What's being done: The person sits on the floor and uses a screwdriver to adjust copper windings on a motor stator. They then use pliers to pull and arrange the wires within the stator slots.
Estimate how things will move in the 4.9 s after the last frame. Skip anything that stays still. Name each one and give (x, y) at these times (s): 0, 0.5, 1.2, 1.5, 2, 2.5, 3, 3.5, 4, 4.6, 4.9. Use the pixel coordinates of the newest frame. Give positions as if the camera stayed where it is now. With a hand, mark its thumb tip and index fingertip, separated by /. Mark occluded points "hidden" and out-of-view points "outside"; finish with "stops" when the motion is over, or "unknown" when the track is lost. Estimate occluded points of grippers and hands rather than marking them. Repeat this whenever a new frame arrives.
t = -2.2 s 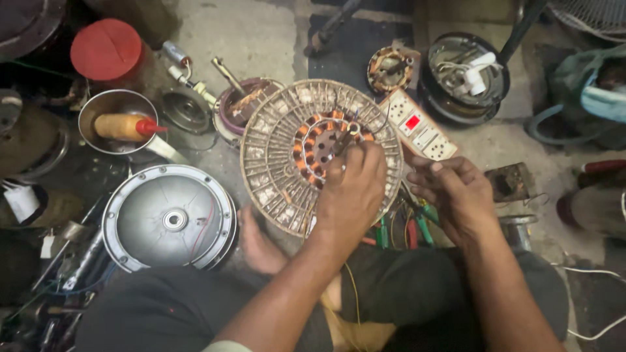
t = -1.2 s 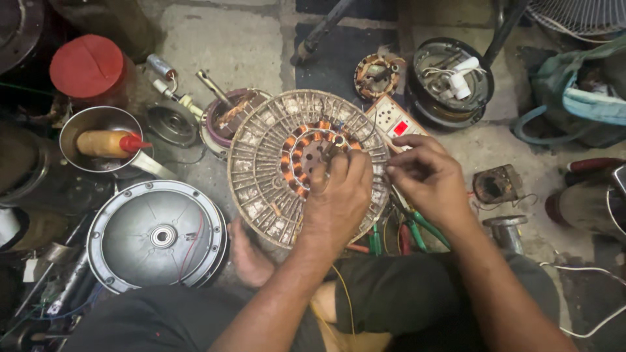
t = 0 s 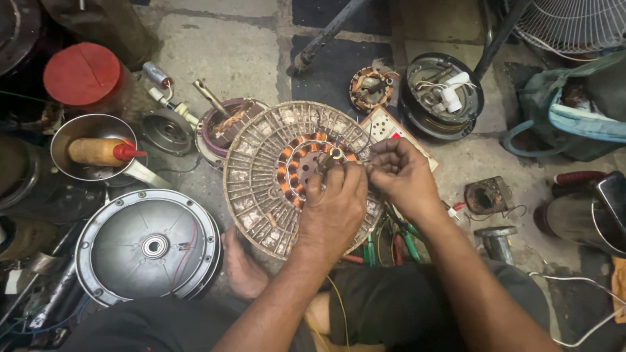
small dark grey sandpaper piece: (371, 167) (371, 167) (388, 170) (377, 163) (405, 153) (375, 162) (406, 165) (371, 165) (404, 157) (413, 145) (397, 163)
right hand: (372, 169)/(375, 152) (375, 170)/(374, 161) (400, 180)/(392, 169) (374, 170)/(371, 165) (390, 159)/(386, 158) (369, 167)/(366, 165) (413, 168)/(407, 156) (372, 167)/(374, 161) (401, 159)/(403, 148) (413, 146)/(415, 133) (415, 180)/(402, 159)

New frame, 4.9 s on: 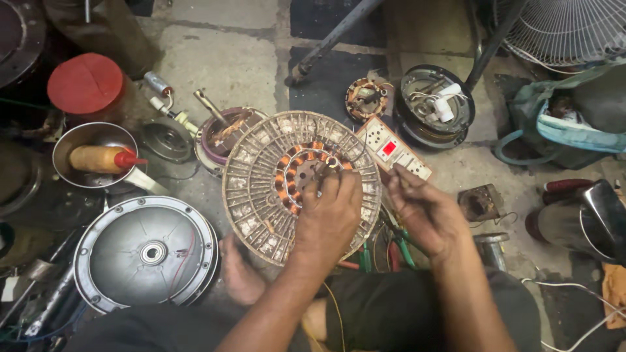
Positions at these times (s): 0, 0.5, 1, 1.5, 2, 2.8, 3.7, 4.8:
small dark grey sandpaper piece: (391, 172) (386, 172) (381, 171) (366, 171) (375, 172) (377, 168) hidden hidden
right hand: (408, 188)/(396, 168) (392, 175)/(375, 166) (380, 175)/(382, 158) (367, 171)/(373, 150) (375, 173)/(375, 162) (380, 168)/(378, 155) (411, 176)/(408, 174) (363, 174)/(360, 151)

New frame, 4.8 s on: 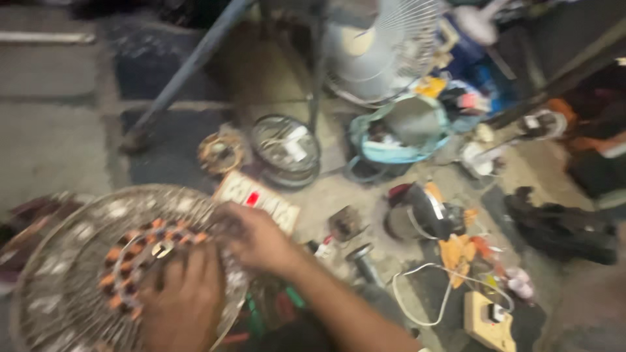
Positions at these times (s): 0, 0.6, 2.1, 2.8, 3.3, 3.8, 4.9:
small dark grey sandpaper piece: hidden hidden hidden (251, 230) (231, 238) (263, 258) (261, 246)
left hand: (214, 269)/(208, 243) (221, 254)/(211, 238) (216, 274)/(208, 246) (222, 266)/(215, 242) (222, 265)/(213, 242) (218, 271)/(212, 246) (216, 272)/(210, 245)
right hand: (228, 240)/(217, 217) (246, 238)/(239, 231) (273, 207)/(271, 198) (253, 231)/(248, 224) (233, 242)/(227, 231) (275, 261)/(264, 246) (262, 246)/(262, 242)

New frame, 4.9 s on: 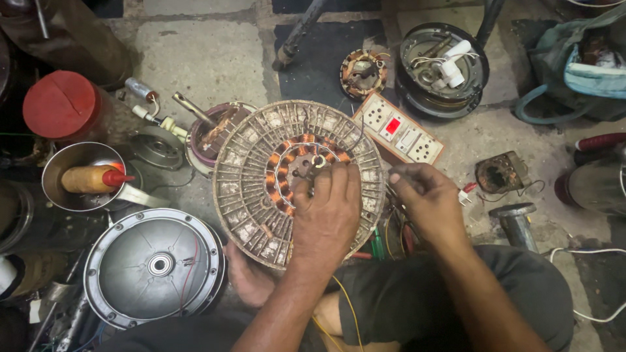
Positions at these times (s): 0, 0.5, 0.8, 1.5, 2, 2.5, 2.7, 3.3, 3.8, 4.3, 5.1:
small dark grey sandpaper piece: (393, 176) (376, 171) (363, 171) (369, 168) (391, 170) (385, 170) (383, 171) (377, 171) (407, 161) hidden hidden
left hand: (349, 190)/(348, 163) (350, 192)/(348, 162) (351, 191)/(349, 162) (352, 192)/(348, 163) (350, 191)/(348, 163) (352, 191)/(350, 164) (348, 192)/(347, 165) (349, 191)/(348, 163) (350, 191)/(347, 163) (351, 190)/(349, 162) (371, 201)/(367, 171)
right hand: (394, 176)/(394, 172) (376, 174)/(374, 170) (365, 172)/(363, 166) (371, 172)/(372, 159) (384, 175)/(384, 171) (370, 170)/(364, 172) (398, 166)/(394, 167) (378, 175)/(377, 164) (401, 166)/(405, 147) (391, 163)/(396, 145) (432, 239)/(428, 221)

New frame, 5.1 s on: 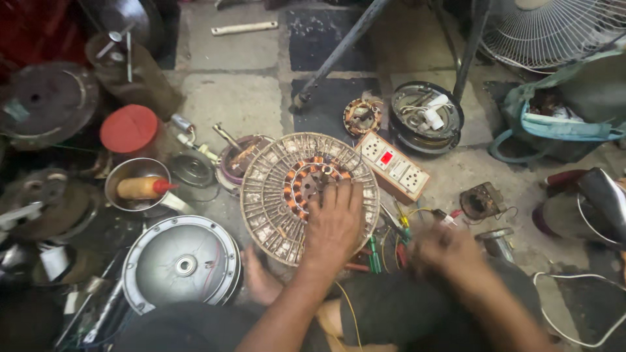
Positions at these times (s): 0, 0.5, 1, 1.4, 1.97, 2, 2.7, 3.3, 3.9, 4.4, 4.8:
small dark grey sandpaper piece: hidden hidden hidden hidden hidden hidden hidden hidden (357, 185) (371, 177) (357, 183)
left hand: (361, 208)/(357, 183) outside/(336, 331) (351, 326)/(346, 302) (338, 242)/(331, 236) (292, 184)/(288, 178) (292, 184)/(288, 178) (291, 180)/(286, 175) (305, 192)/(300, 185) (348, 195)/(346, 192) (345, 193)/(341, 190) (346, 189)/(341, 187)
right hand: (415, 248)/(412, 235) outside/(369, 345) outside/(381, 344) outside/(371, 351) (381, 194)/(375, 180) (374, 190)/(367, 175) (385, 177)/(384, 169) (349, 179)/(349, 174) (357, 189)/(356, 189) (367, 181)/(366, 181) (360, 188)/(360, 180)

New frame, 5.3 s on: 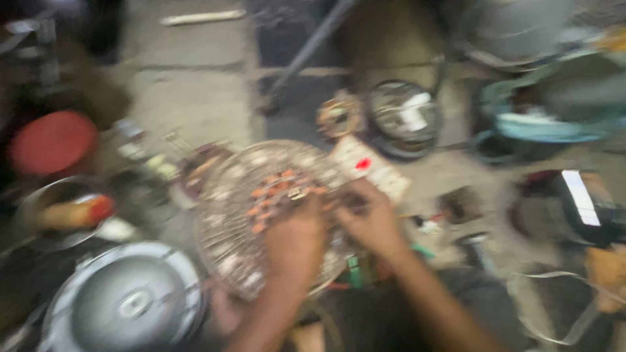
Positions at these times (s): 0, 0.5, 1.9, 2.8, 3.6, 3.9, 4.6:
small dark grey sandpaper piece: hidden hidden hidden (342, 203) (370, 194) (339, 206) (363, 192)
left hand: (318, 213)/(315, 205) (328, 203)/(329, 185) (331, 220)/(328, 210) (329, 211)/(325, 213) (327, 215)/(325, 212) stops
right hand: (336, 206)/(337, 195) (341, 200)/(343, 193) outside (346, 204)/(344, 200) (374, 194)/(374, 187) (343, 207)/(341, 199) (379, 201)/(368, 186)

